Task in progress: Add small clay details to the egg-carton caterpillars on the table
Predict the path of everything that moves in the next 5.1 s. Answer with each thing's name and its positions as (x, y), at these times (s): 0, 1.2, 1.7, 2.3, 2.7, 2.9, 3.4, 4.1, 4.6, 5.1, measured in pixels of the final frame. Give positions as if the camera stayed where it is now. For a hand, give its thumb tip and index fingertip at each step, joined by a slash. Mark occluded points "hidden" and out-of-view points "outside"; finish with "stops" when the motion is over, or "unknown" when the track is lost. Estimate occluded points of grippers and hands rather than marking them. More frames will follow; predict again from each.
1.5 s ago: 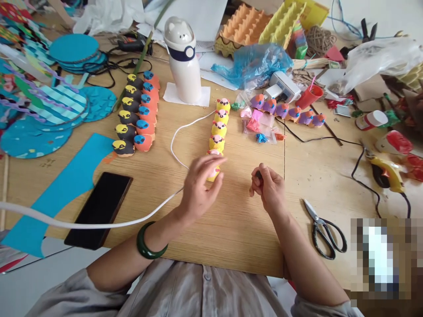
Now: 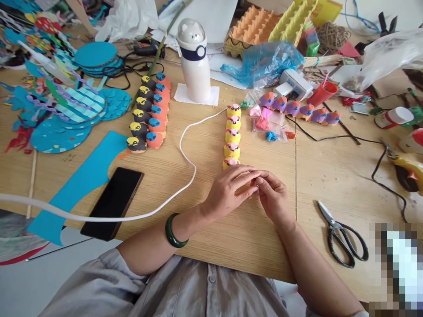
left hand: (256, 183)/(264, 174) (259, 186)/(259, 177) (258, 186)/(257, 177) (255, 182)/(256, 181) (253, 182)/(257, 177) (252, 182)/(254, 183) (251, 180)/(252, 182) (253, 180)/(255, 172) (252, 182)/(256, 172) (254, 182)/(256, 175)
right hand: (257, 180)/(252, 176) (258, 179)/(253, 189) (258, 177)/(254, 189) (259, 176)/(254, 189) (258, 176)/(254, 185) (260, 175)/(251, 182) (258, 177)/(249, 183) (258, 178)/(252, 186) stops

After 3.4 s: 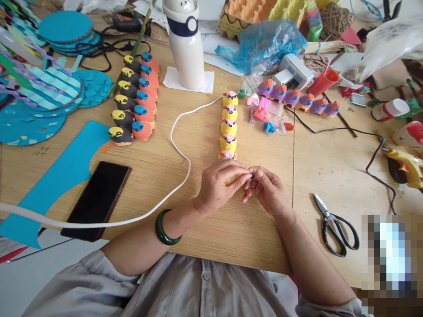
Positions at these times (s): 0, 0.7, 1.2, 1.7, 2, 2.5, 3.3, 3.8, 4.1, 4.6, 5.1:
black clay lump: (252, 176) (255, 177) (255, 179) (255, 180) (253, 178) (253, 178) (257, 174) (259, 175) (283, 182) hidden hidden
left hand: (250, 173)/(251, 176) (251, 174)/(254, 165) (251, 175)/(255, 164) (252, 176)/(255, 168) (250, 173)/(253, 173) (249, 173)/(253, 174) (246, 168)/(250, 168) (247, 167)/(249, 170) (252, 166)/(257, 174) (254, 170)/(252, 184) (254, 173)/(247, 188)
right hand: (257, 170)/(247, 177) (256, 171)/(250, 179) (257, 170)/(251, 180) (256, 170)/(250, 182) (256, 171)/(248, 180) (254, 171)/(247, 179) (260, 169)/(254, 169) (260, 166)/(253, 166) (272, 187)/(302, 164) (261, 185)/(258, 164) (251, 183)/(251, 181)

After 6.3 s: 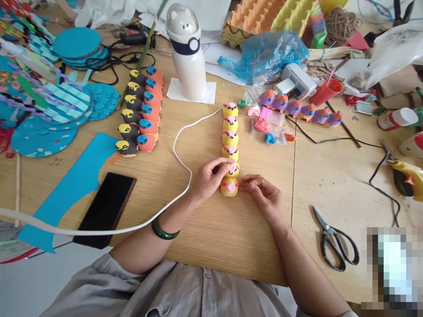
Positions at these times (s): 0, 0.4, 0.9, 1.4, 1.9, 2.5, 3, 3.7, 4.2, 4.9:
black clay lump: hidden hidden (252, 191) (252, 189) (250, 187) (250, 188) (247, 187) (248, 187) (248, 187) (226, 193)
left hand: (233, 164)/(235, 163) (239, 175)/(244, 174) (250, 191)/(254, 191) (251, 192)/(252, 184) (249, 189)/(249, 188) (250, 191)/(251, 187) (251, 192)/(252, 183) (250, 192)/(252, 181) (250, 192)/(253, 184) (246, 187)/(249, 187)
right hand: (250, 184)/(247, 190) (258, 180)/(254, 191) (261, 184)/(249, 194) (254, 184)/(251, 194) (252, 187)/(250, 192) (253, 186)/(250, 194) (252, 186)/(250, 194) (253, 186)/(251, 194) stops

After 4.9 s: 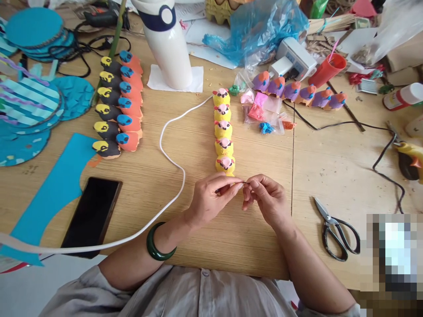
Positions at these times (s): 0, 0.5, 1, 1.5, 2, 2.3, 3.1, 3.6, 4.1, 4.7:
right hand: (251, 180)/(247, 188) (252, 178)/(247, 175) (249, 180)/(246, 184) (251, 180)/(244, 183) (249, 181)/(245, 180) (245, 187)/(245, 183) (247, 180)/(246, 185) (246, 182)/(247, 184) (246, 182)/(247, 185) (243, 190)/(241, 179)

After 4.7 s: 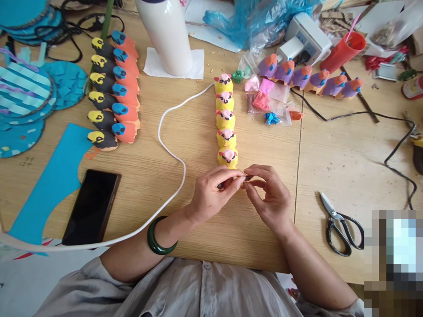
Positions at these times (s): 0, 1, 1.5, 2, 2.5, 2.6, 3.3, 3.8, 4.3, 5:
black clay lump: (222, 185) (217, 181) (216, 180) (213, 177) (214, 177) (214, 177) (216, 175) (217, 170) (224, 170) hidden
left hand: (243, 177)/(246, 179) (242, 172)/(245, 173) (238, 167)/(245, 172) (233, 170)/(242, 169) (240, 166)/(239, 170) (242, 168)/(238, 173) (228, 160)/(235, 162) (214, 154)/(238, 146) (234, 174)/(247, 149) (229, 159)/(239, 152)
right hand: (246, 185)/(245, 172) (249, 180)/(249, 175) (248, 178)/(252, 172) (250, 176)/(253, 175) (252, 173)/(252, 173) (252, 173)/(252, 173) (255, 170)/(251, 175) (254, 170)/(254, 170) (254, 169)/(254, 171) (267, 164)/(252, 170)

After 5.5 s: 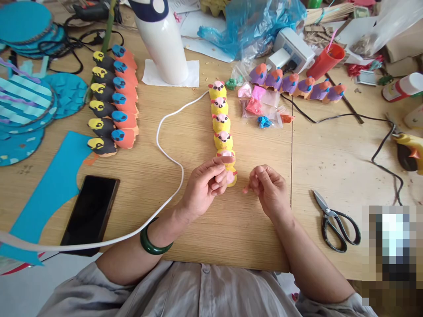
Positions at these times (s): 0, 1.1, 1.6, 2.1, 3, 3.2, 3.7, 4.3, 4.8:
left hand: (226, 165)/(233, 160) (233, 178)/(236, 169) (231, 179)/(235, 175) (246, 186)/(247, 177) (233, 173)/(238, 169) (233, 174)/(238, 170) (234, 175)/(240, 171) (244, 183)/(245, 182) (239, 178)/(241, 177)
right hand: (258, 165)/(251, 178) (256, 167)/(253, 181) (253, 168)/(251, 183) (250, 173)/(248, 188) (251, 173)/(247, 184) (250, 172)/(248, 184) (252, 171)/(249, 186) (252, 172)/(245, 186) (251, 173)/(246, 174)

